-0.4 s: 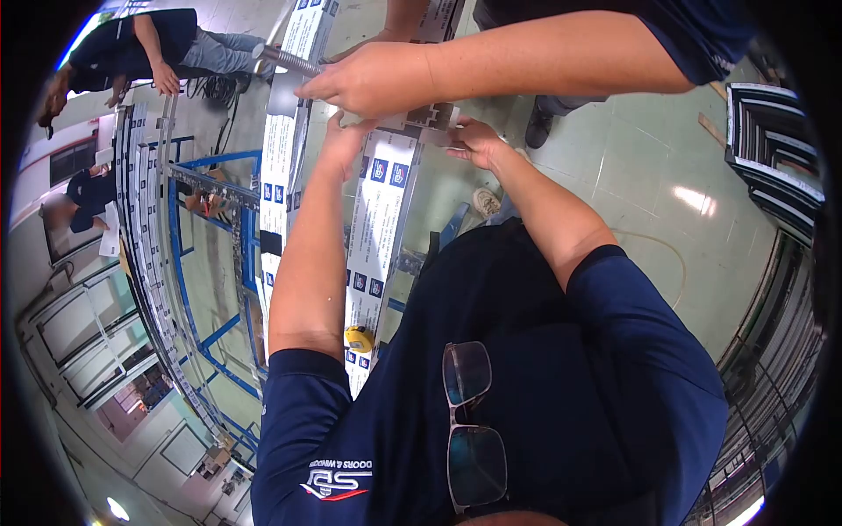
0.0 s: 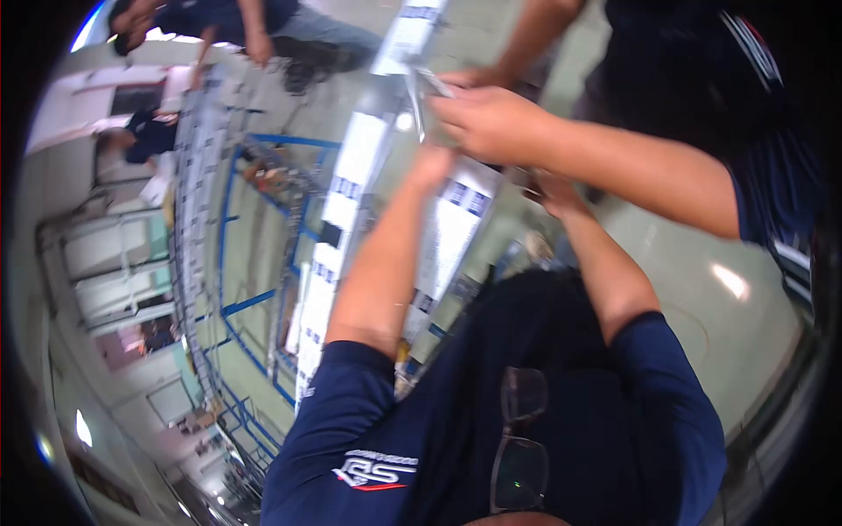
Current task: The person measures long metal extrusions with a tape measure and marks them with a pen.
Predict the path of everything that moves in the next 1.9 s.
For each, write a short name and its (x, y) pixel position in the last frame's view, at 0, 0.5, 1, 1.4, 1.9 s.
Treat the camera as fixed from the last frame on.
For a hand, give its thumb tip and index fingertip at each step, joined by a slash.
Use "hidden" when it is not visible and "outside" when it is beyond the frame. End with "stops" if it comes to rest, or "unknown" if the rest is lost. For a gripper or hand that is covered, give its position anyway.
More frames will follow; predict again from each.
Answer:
right hand: (528, 169)/(524, 162) (522, 150)/(511, 154) (526, 156)/(521, 154) (501, 147)/(497, 141) (523, 161)/(520, 151)

